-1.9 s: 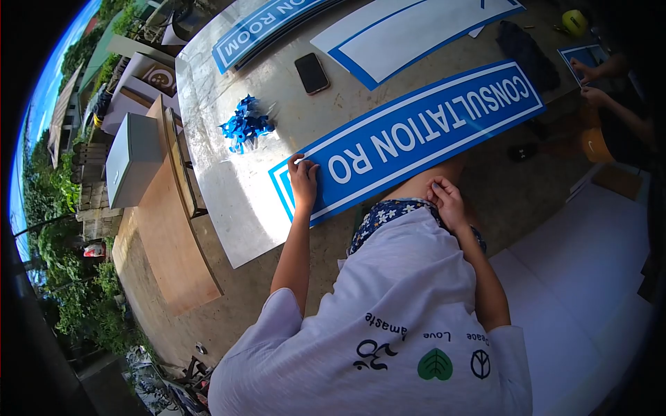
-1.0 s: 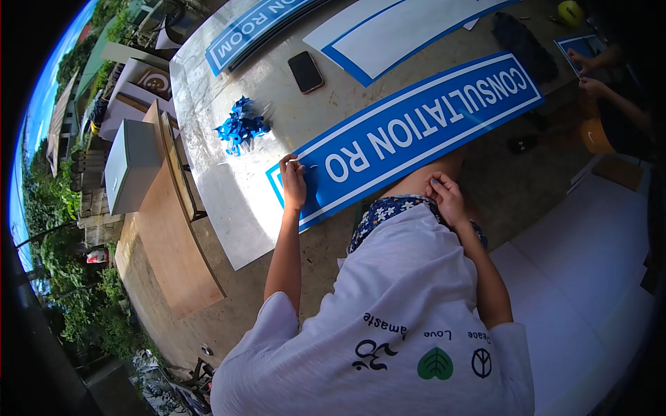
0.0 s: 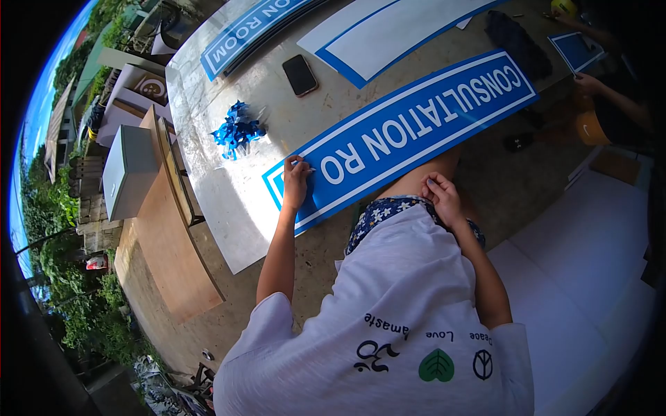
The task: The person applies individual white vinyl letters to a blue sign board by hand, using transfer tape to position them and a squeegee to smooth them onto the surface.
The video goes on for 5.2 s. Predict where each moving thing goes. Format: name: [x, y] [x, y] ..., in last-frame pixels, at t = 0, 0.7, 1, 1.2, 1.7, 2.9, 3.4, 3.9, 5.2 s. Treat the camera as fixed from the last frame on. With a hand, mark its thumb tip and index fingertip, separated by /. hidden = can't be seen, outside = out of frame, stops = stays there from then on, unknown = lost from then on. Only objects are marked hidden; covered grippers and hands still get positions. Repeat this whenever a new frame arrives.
small blue vinyl letter cutout: [311, 172] [307, 171] [300, 171] [306, 173] [315, 176] [294, 168] [306, 189] [292, 170] [223, 135]
left hand: [307, 171]/[307, 167] [308, 177]/[306, 175] [302, 171]/[302, 169] [308, 173]/[305, 164] [313, 176]/[314, 174] [295, 169]/[295, 161] [309, 190]/[305, 187] [292, 176]/[289, 171] [259, 139]/[227, 126]

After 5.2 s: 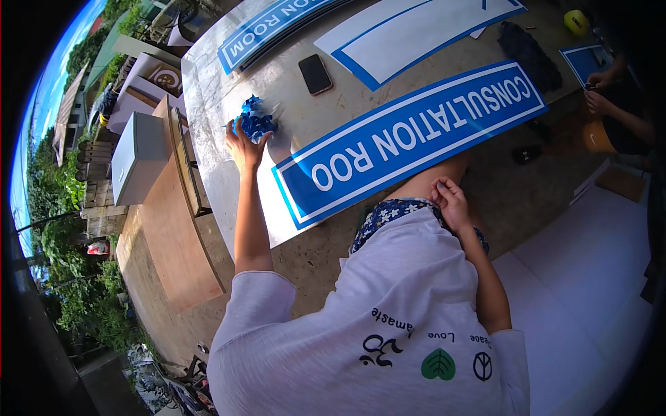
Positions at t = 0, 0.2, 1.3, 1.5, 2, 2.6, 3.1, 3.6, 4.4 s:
left hand: [271, 133]/[241, 118] [255, 142]/[230, 131] [226, 146]/[228, 149] [254, 139]/[260, 142] [289, 142]/[288, 143] [278, 186]/[273, 195] [282, 185]/[280, 194] [295, 182]/[302, 186] [252, 156]/[236, 158]
right hand: [440, 184]/[435, 183] [439, 184]/[434, 183] [437, 179]/[432, 178] [438, 179]/[432, 179] [458, 180]/[452, 178] [461, 179]/[455, 178] [460, 179]/[454, 178] [450, 179]/[445, 177] [414, 184]/[410, 184]

